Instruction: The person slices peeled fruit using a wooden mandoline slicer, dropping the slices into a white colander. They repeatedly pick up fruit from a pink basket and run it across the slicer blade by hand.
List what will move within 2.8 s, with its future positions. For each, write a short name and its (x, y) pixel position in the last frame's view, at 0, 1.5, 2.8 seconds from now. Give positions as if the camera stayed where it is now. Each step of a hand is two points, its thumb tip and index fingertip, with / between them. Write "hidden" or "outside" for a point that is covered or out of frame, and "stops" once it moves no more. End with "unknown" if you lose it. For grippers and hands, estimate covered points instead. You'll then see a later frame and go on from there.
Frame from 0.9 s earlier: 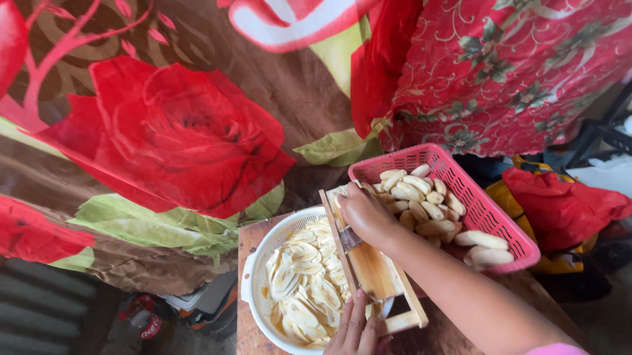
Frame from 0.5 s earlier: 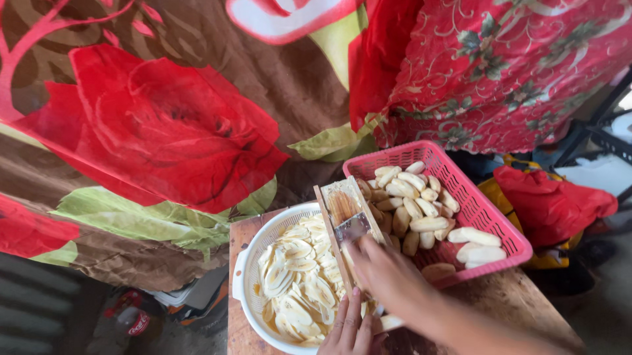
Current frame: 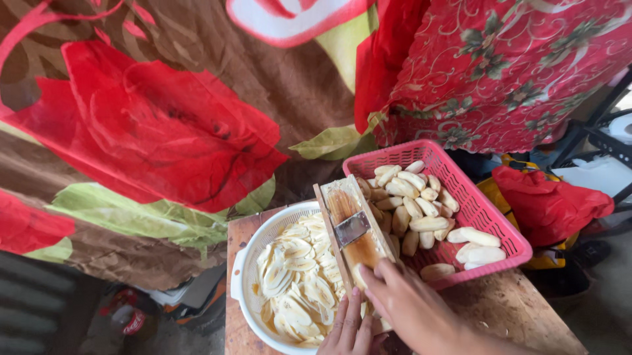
peeled banana: (364, 281) (337, 205) (358, 260)
right hand: (366, 288)/(357, 262) (348, 234)/(346, 221) (360, 272)/(346, 249)

